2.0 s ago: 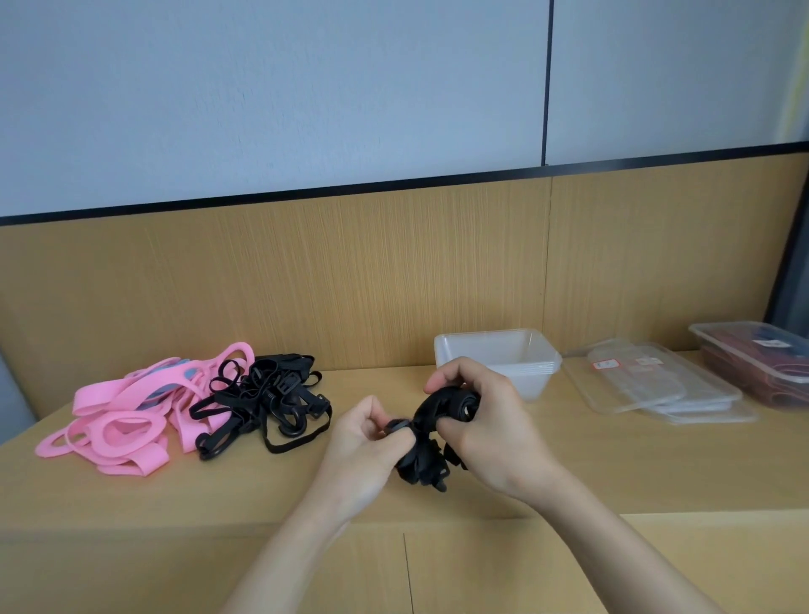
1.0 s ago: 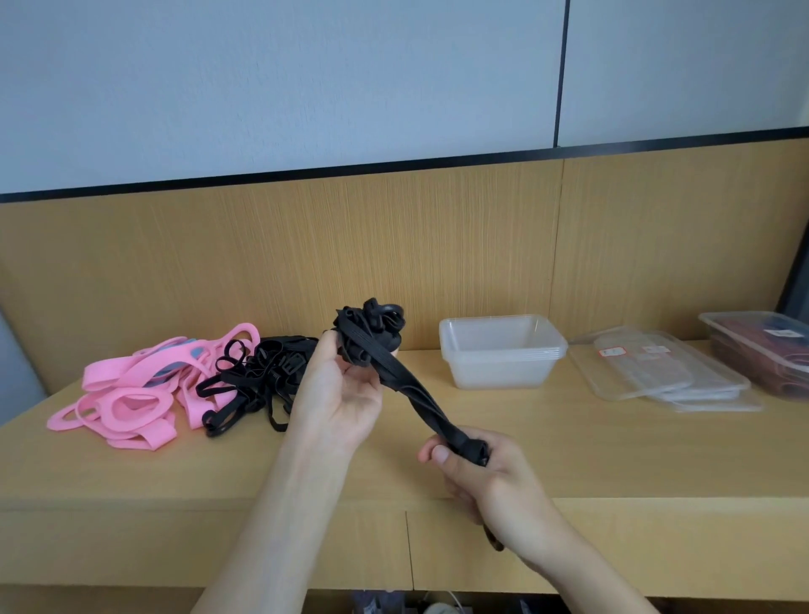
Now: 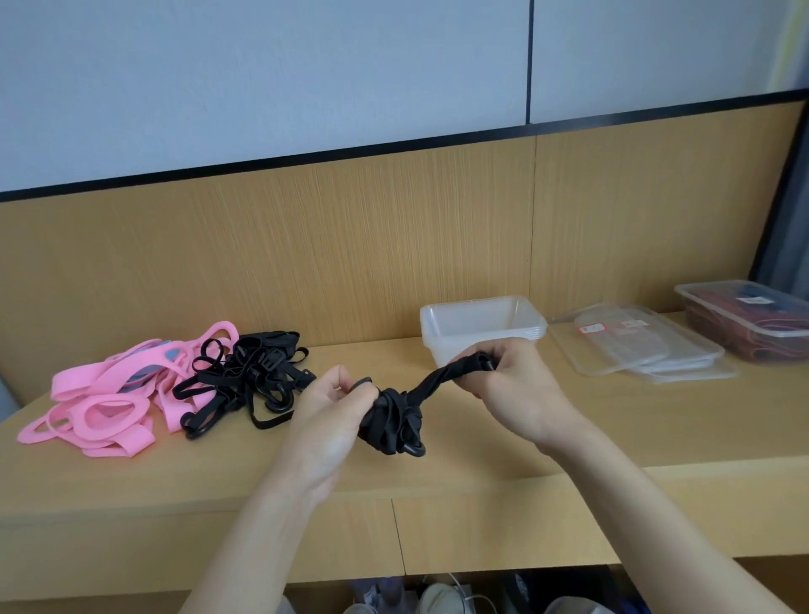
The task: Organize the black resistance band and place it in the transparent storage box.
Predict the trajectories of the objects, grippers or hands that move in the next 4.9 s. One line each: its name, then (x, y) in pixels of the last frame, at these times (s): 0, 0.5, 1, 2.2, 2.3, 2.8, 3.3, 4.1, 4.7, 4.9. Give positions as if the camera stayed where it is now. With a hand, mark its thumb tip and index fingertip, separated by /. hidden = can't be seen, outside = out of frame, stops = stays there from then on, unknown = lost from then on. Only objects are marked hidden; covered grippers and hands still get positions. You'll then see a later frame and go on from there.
black elastic strap with hooks: (399, 413) (411, 388) (404, 378) (467, 311) (473, 298) (466, 296) (446, 321) stops
left hand: (379, 396)/(352, 401) (381, 381)/(372, 390) (388, 370)/(413, 380) (428, 334)/(482, 358) (430, 341)/(450, 351) (432, 307)/(439, 297) (435, 314)/(441, 305) (424, 319)/(435, 322) (426, 317)/(440, 313) (423, 313)/(436, 311)
right hand: (461, 377)/(455, 387) (444, 399)/(420, 384) (430, 409)/(412, 383) (485, 322)/(464, 311) (485, 304)/(475, 289) (464, 312)/(464, 285) (440, 344)/(461, 334) (447, 320)/(465, 322) (440, 308)/(466, 321) (460, 289)/(474, 316)

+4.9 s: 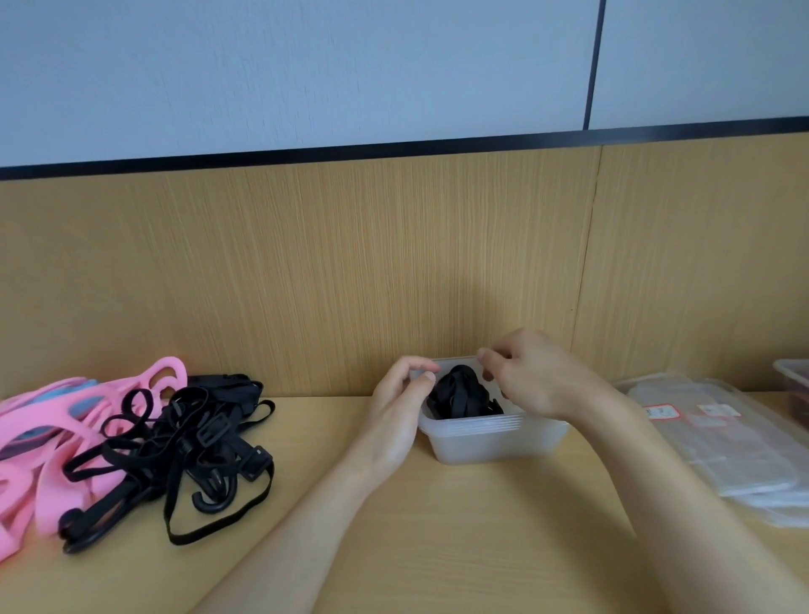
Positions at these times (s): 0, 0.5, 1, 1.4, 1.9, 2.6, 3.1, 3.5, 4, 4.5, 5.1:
black elastic strap with hooks: hidden hidden hidden hidden (229, 434) (226, 445) (233, 446) (234, 431) (214, 430) (238, 411) (289, 438)
tangle of black straps: (177, 447) (177, 447) (177, 447) (203, 431) (220, 423) (223, 431) (221, 424) (220, 434) (229, 448) (249, 440) (259, 451)
left hand: (428, 375)/(446, 373) (377, 384)/(388, 371) (239, 469)/(256, 456) (163, 483)/(173, 439) (149, 460)/(163, 443) (185, 488)/(209, 429) (222, 467)/(222, 440) (215, 453)/(193, 454) (191, 474)/(175, 488) (196, 470)/(171, 479) (169, 457)/(175, 440)
right hand: (481, 346)/(497, 382) (422, 350)/(433, 375) (283, 487)/(280, 478) (219, 464)/(224, 425) (296, 412)/(294, 380) (292, 455)/(291, 440) (272, 405)/(253, 406) (300, 377)/(281, 381) (262, 379)/(269, 347) (352, 292)/(322, 298) (436, 307)/(416, 311)

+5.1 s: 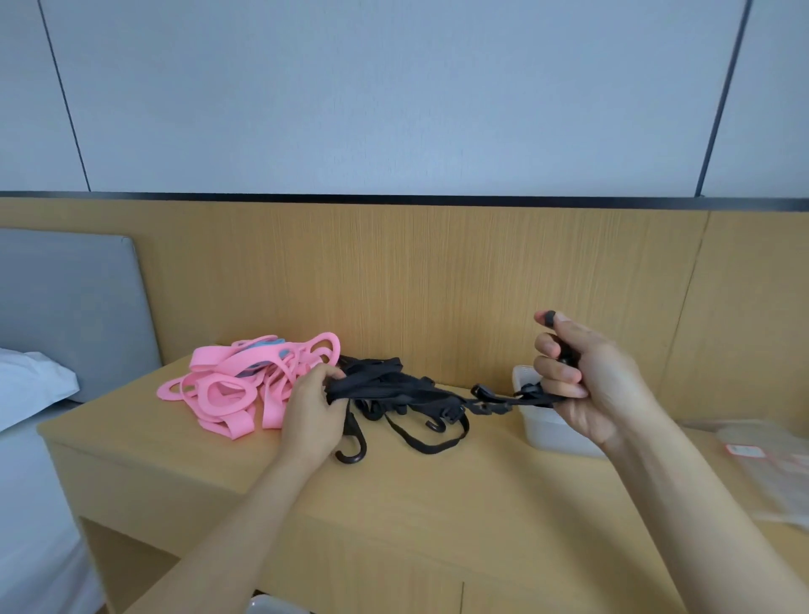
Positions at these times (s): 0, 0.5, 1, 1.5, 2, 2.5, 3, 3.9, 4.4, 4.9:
black elastic strap with hooks: (430, 395) (438, 391) (431, 402) (432, 403) (430, 405) (443, 405) (517, 369) (622, 356) (596, 321) (608, 305)
tangle of black straps: (398, 405) (395, 401) (402, 399) (416, 409) stops
left hand: (340, 396)/(348, 384) (353, 383)/(331, 386) (353, 390)/(370, 392) (356, 385)/(350, 404) (346, 389)/(352, 417) (358, 388)/(359, 366) (377, 387)/(338, 375) (470, 338)/(471, 334) (488, 265)/(483, 253) (543, 260)/(560, 255)
right hand: (552, 320)/(538, 320) (575, 323)/(562, 327) (531, 334)/(518, 336) (529, 333)/(539, 335) (520, 339)/(536, 337) (548, 340)/(559, 331) (729, 306)/(723, 299) outside (688, 367)/(698, 353) (691, 350)/(703, 351)

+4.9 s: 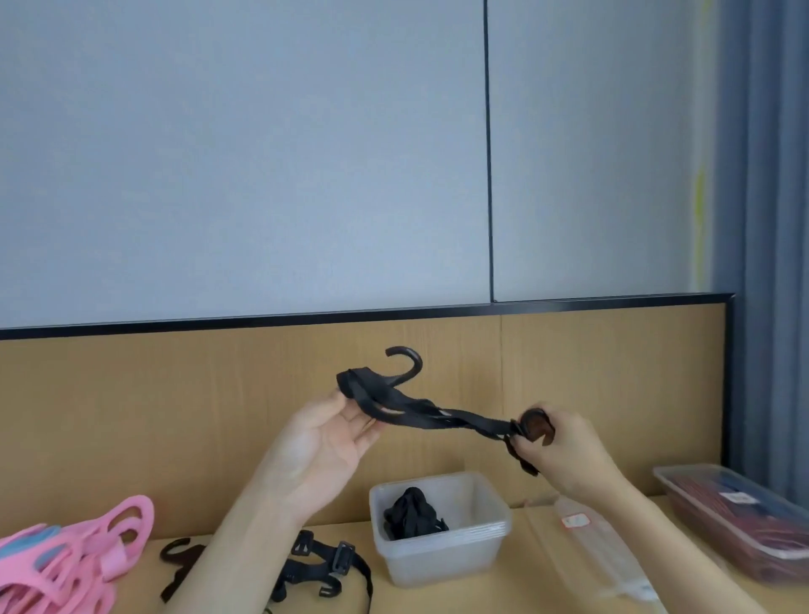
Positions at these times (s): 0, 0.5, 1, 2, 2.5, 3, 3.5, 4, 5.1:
black elastic strap with hooks: (436, 417) (454, 432) (406, 332) (412, 351) (419, 385) (389, 344) (362, 333) (412, 374) (419, 377)
left hand: (365, 389)/(381, 381) (416, 456)/(426, 471) (346, 356)/(354, 353) (384, 338)/(396, 339) (406, 381)/(415, 390) (359, 336)/(369, 336) (337, 325)/(345, 319) (397, 347)/(406, 357) (401, 356)/(409, 372)
right hand: (513, 441)/(521, 440) (515, 361)/(518, 358) (440, 319)/(445, 310) (453, 359)/(455, 357) (439, 349)/(440, 347) (410, 352)/(404, 340) (410, 341)/(405, 342) (456, 328)/(452, 332) (429, 309)/(413, 323)

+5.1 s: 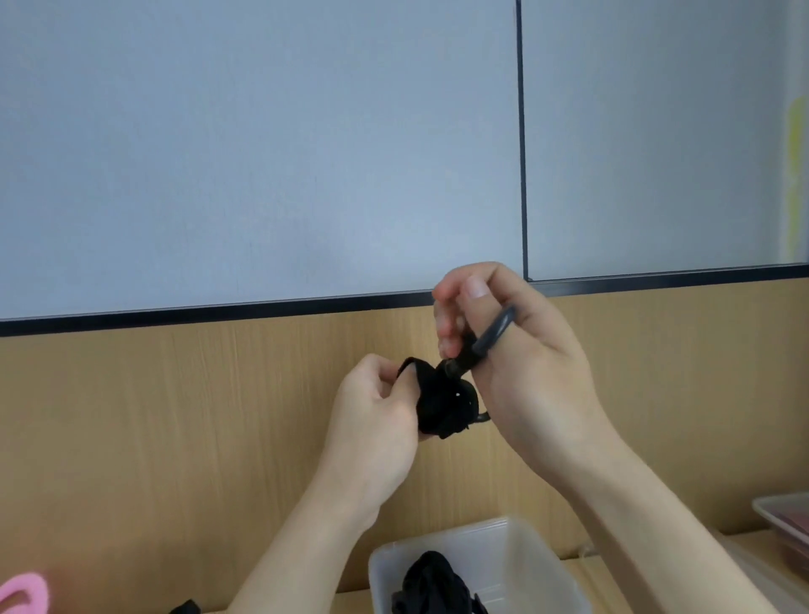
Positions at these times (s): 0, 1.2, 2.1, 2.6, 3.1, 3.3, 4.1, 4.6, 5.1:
black elastic strap with hooks: (445, 396) (396, 359) (487, 492) (503, 546) (498, 572) (501, 580) (506, 602) stops
left hand: (411, 360)/(423, 384) (365, 338)/(399, 342) (447, 422)/(462, 468) (451, 501)/(463, 510) (467, 585)/(500, 550) (463, 582)/(501, 559) outside/(511, 568) outside/(514, 557) outside/(521, 584)
right hand: (464, 284)/(438, 310) (384, 399)/(389, 315) (459, 519)/(488, 464) (467, 563)/(499, 514) (455, 592)/(507, 561) (465, 582)/(516, 573) (684, 523)/(693, 522) (639, 487)/(624, 495) (562, 462)/(551, 469)

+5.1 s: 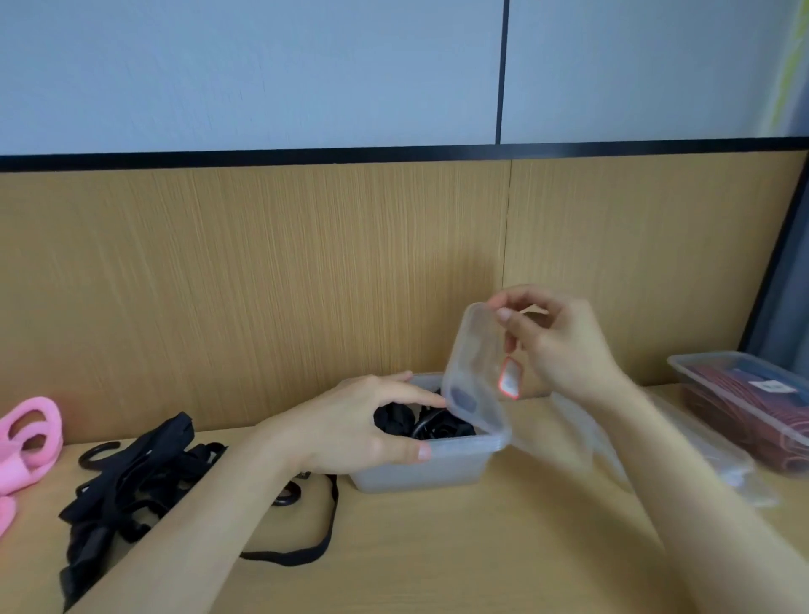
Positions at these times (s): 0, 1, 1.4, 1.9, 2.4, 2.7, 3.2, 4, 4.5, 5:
black elastic strap with hooks: (394, 419) (394, 419) (394, 419) (394, 419) (394, 419) (394, 419) (394, 419) (374, 383) (400, 328) (576, 319)
black elastic strap with hooks: (445, 423) (445, 423) (445, 423) (445, 423) (445, 423) (445, 423) (445, 423) (435, 389) (465, 353) (638, 345)
transparent storage box: (426, 439) (426, 439) (426, 439) (426, 439) (426, 439) (426, 439) (403, 431) (397, 396) (427, 336) (596, 320)
clear lid with red-edged label: (487, 373) (416, 381) (406, 396) (413, 402) (410, 405) (403, 406) (394, 403) (390, 371) (409, 310) (656, 307)
left hand: (436, 455)/(455, 399) (353, 353)/(355, 380) (360, 370)/(358, 356) (404, 391)/(398, 358) (425, 415)/(399, 361) (410, 404)/(400, 365) (352, 366)/(372, 358) (327, 335)/(381, 359) (356, 372)/(378, 374) (386, 393)/(406, 381)
right hand: (504, 312)/(491, 314) (463, 343)/(451, 332) (459, 362)/(446, 354) (454, 367)/(440, 367) (423, 382)/(424, 392) (405, 400)/(410, 367) (398, 460)/(398, 378) (398, 430)/(402, 352) (427, 388)/(438, 305) (590, 351)/(624, 295)

